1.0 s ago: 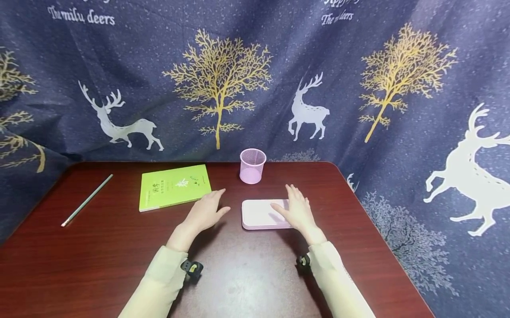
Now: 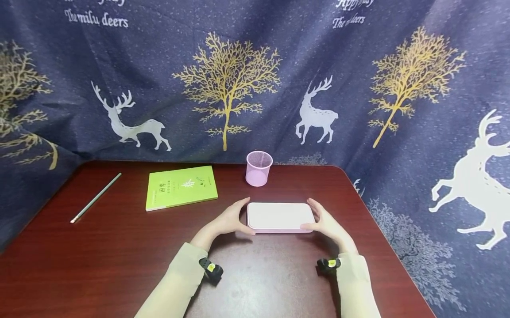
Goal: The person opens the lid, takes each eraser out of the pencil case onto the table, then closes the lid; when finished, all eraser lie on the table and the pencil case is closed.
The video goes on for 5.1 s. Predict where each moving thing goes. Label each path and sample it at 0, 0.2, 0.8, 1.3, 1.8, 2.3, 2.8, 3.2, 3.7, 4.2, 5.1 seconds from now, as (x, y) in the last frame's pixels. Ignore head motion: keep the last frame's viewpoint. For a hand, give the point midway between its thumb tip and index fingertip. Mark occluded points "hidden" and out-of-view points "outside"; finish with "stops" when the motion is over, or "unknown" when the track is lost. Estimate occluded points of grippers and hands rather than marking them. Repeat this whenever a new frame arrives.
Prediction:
pink pencil case: (280, 216) (281, 216) (282, 217) (281, 217) (281, 217) (282, 216) (283, 216) (282, 213) (281, 208) stops
left hand: (251, 215) (253, 216) (255, 217) (255, 216) (255, 216) (255, 213) (258, 205) (257, 195) (252, 187) (249, 192) (247, 193)

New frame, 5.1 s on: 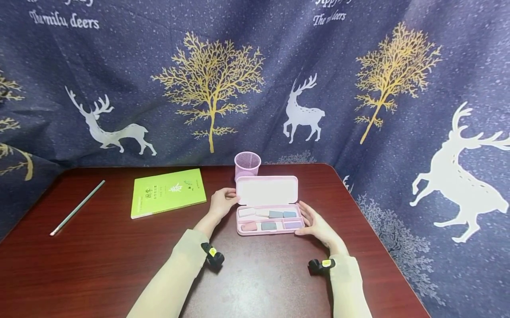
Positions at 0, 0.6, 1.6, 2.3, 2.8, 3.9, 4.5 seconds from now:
left hand: (236, 195) (253, 197) (289, 212) (290, 216) (290, 213) (293, 212) (285, 206)

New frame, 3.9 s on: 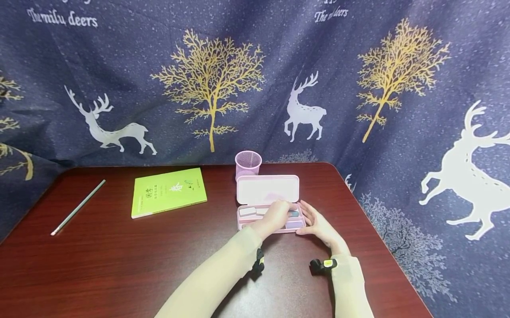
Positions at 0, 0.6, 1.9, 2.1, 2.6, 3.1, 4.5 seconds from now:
blue eraser: (292, 214) (285, 207) (229, 210) (228, 214) (228, 215) (229, 215) hidden
left hand: (294, 211) (286, 205) (228, 208) (226, 210) (227, 212) (229, 213) (246, 205)

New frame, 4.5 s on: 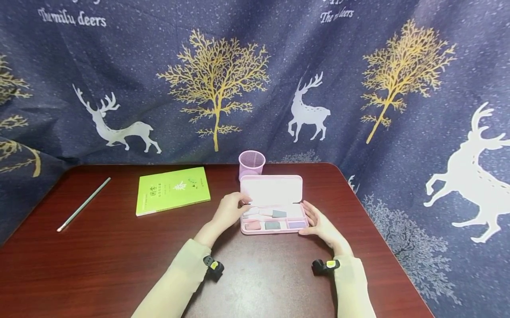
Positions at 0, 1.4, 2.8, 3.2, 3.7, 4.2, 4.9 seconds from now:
gray eraser: (279, 214) (279, 214) (279, 214) (282, 214) (282, 214) (283, 212) (261, 206)
left hand: (250, 204) (279, 215) (280, 213) (282, 213) (283, 213) (285, 211) (261, 205)

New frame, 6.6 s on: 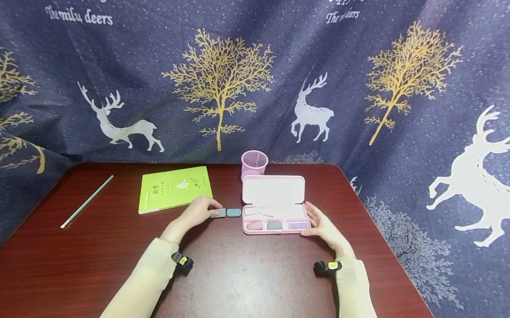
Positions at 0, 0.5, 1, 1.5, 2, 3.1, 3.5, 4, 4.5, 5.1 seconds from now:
left hand: (219, 210) (219, 210) (219, 209) (220, 207) (239, 201) (273, 211) (273, 214) (269, 215) stops

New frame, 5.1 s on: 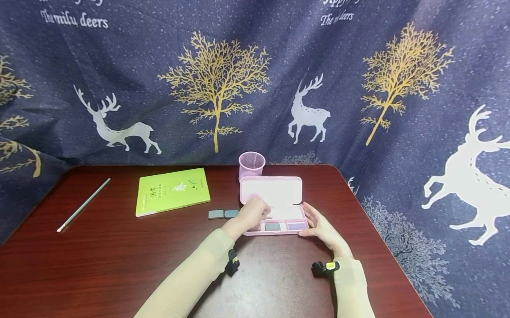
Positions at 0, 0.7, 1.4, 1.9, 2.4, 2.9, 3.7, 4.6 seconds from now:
white eraser: (266, 214) (263, 213) (228, 212) (210, 210) (200, 212) (201, 214) (202, 215) hidden
left hand: (264, 218) (263, 214) (230, 214) (211, 213) (201, 214) (201, 217) (202, 217) (218, 206)

